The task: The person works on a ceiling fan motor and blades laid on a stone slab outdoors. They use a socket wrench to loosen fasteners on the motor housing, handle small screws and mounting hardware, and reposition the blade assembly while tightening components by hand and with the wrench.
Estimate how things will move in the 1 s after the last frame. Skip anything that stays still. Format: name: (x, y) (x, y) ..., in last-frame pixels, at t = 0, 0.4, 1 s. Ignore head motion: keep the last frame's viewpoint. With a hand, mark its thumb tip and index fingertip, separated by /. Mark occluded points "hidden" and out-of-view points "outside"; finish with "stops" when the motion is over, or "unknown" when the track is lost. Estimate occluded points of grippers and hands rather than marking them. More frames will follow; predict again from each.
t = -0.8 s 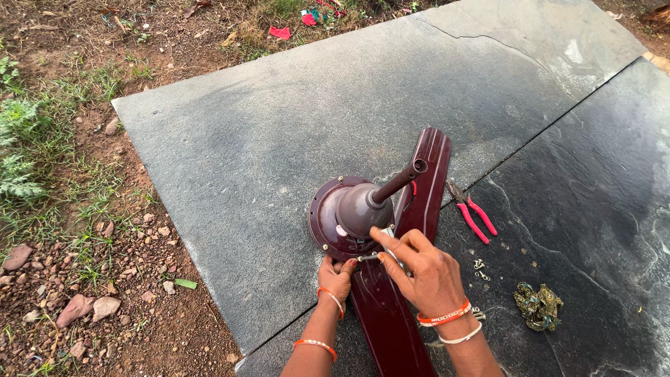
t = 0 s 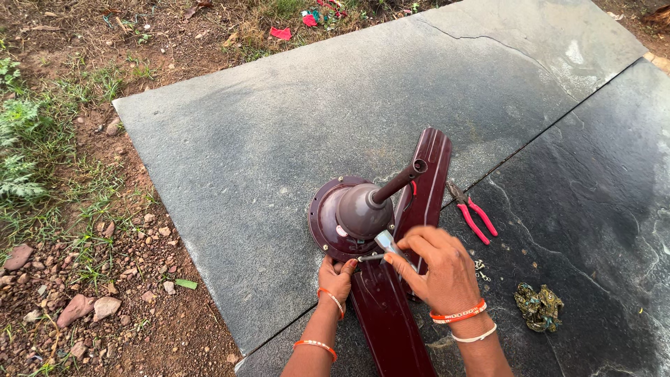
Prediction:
right hand: (387, 258)/(403, 245) (396, 248)/(388, 231) (383, 264)/(394, 246)

